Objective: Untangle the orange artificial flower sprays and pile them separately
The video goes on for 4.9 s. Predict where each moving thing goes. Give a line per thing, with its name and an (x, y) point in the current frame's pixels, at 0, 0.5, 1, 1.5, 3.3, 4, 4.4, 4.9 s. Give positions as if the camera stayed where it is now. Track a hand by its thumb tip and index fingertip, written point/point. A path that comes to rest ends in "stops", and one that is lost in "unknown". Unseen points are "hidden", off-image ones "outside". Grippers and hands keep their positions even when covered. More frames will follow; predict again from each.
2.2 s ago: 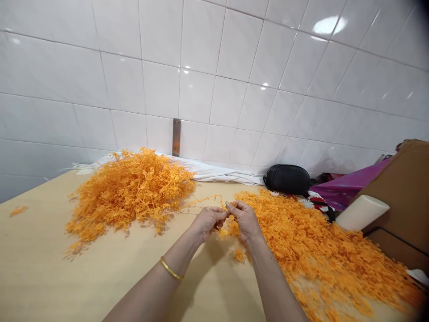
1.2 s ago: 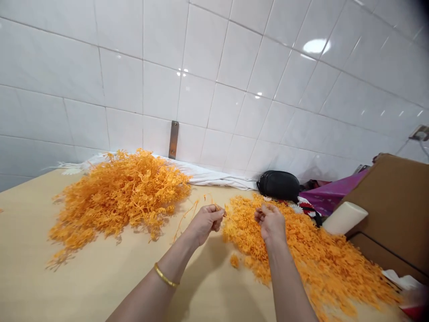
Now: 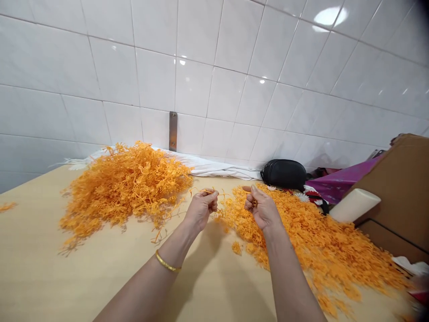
orange artificial flower spray: (198, 199) (212, 213) (216, 221) (217, 216) (202, 221) (206, 252) (206, 241) (220, 237)
left hand: (220, 193)/(214, 194) (226, 195)/(220, 211) (228, 206)/(229, 212) (227, 199)/(224, 205) (213, 184)/(208, 192) (218, 223)/(215, 225) (227, 222)/(223, 224) (232, 224)/(237, 216)
right hand: (250, 188)/(248, 189) (235, 199)/(239, 203) (229, 208)/(230, 209) (230, 203)/(228, 202) (271, 189)/(268, 190) (251, 203)/(247, 204) (239, 193)/(235, 193) (232, 193)/(234, 201)

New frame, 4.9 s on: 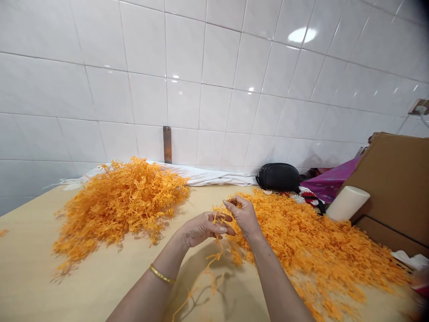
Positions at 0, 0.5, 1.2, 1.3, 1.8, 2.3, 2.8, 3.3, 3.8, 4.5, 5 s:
orange artificial flower spray: (218, 246) (227, 241) (226, 248) (226, 248) (219, 253) (214, 250) (211, 260) (212, 261) (214, 263) outside hidden
left hand: (227, 232)/(233, 223) (221, 212)/(224, 214) (228, 214)/(220, 217) (227, 213)/(219, 217) (223, 214)/(217, 216) (224, 212)/(221, 216) (226, 215)/(225, 222) (231, 222)/(231, 228) (231, 215)/(228, 222) (187, 204)/(191, 215) unknown
right hand: (226, 200)/(230, 208) (233, 196)/(234, 201) (224, 201)/(226, 205) (224, 201)/(226, 206) (243, 202)/(245, 199) (223, 207)/(227, 211) (248, 199)/(253, 203) (223, 211)/(224, 216) (255, 210)/(261, 204) outside outside

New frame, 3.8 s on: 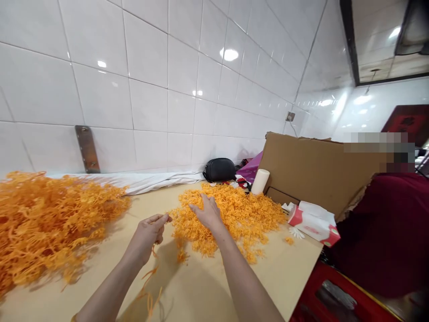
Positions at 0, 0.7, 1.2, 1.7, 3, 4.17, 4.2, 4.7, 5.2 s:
orange artificial flower spray: (153, 268) outside outside hidden hidden hidden hidden hidden hidden
left hand: (169, 215)/(169, 222) (102, 218)/(108, 229) (378, 237)/(351, 249) (301, 310)/(276, 255) (113, 274)/(115, 281) outside outside outside outside
right hand: (195, 203)/(201, 196) outside/(201, 310) outside outside (148, 261)/(151, 248) (69, 270)/(61, 273) (68, 270)/(61, 273) (86, 254)/(81, 262) (86, 252)/(84, 258)

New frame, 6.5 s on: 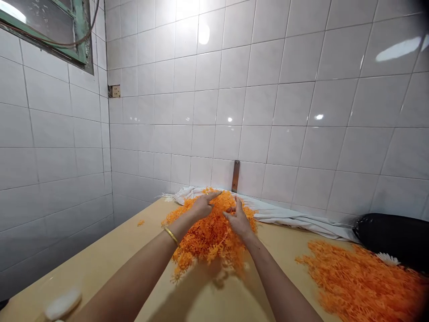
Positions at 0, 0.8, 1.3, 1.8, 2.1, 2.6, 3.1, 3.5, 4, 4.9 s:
orange artificial flower spray: hidden (300, 295) outside outside outside outside outside outside outside outside
left hand: (214, 205)/(221, 192) (214, 233)/(217, 210) (237, 237)/(233, 225) (283, 294)/(281, 286) (307, 313)/(298, 295) outside (307, 318)/outside outside outside outside
right hand: (225, 211)/(232, 198) (298, 246)/(295, 252) (373, 271)/(360, 272) outside outside (342, 301)/(335, 302) (340, 321)/(331, 288) (363, 304)/(341, 297) outside (353, 314)/outside

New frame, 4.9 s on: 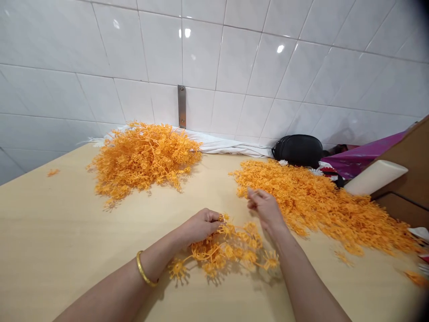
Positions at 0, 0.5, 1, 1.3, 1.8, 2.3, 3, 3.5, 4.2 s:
orange artificial flower spray: (223, 250) (222, 250) (223, 251) (223, 253) (224, 216) (231, 217) (225, 220) (220, 226) (213, 222)
left hand: (230, 225)/(224, 234) (229, 220)/(223, 230) (229, 213)/(221, 223) (229, 216)/(223, 227) (222, 182)/(220, 185) (235, 189)/(236, 187) (239, 188)/(239, 189) (229, 183)/(227, 190) (235, 190)/(231, 192)
right hand: (249, 192)/(252, 200) (226, 214)/(223, 213) (227, 201)/(230, 211) (271, 185)/(269, 188) (275, 185)/(271, 179) (243, 192)/(240, 196) (231, 197)/(231, 204) (228, 202)/(229, 210) (262, 186)/(255, 189)

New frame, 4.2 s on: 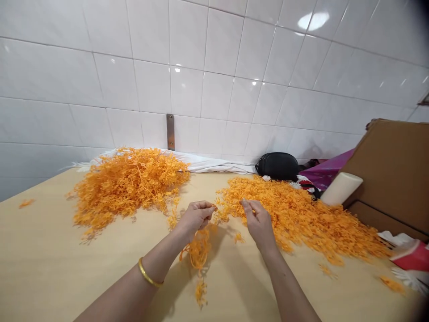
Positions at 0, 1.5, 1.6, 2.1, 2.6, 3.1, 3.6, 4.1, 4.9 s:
orange artificial flower spray: (199, 244) (203, 249) (203, 250) (206, 251) (184, 229) (188, 221) (224, 201) (204, 203) (191, 196)
left hand: (219, 209)/(215, 211) (217, 211)/(213, 216) (218, 211)/(213, 216) (226, 214)/(218, 219) (196, 183)/(195, 186) (190, 170)/(190, 173) (186, 168)/(191, 188) (198, 192)/(196, 186) (192, 182)/(190, 179)
right hand: (243, 204)/(238, 207) (257, 205)/(253, 200) (252, 204)/(247, 200) (229, 207)/(231, 218) (259, 201)/(256, 211) (194, 215)/(194, 205) (237, 173)/(234, 177) (215, 197)/(208, 184) (237, 168)/(232, 169)

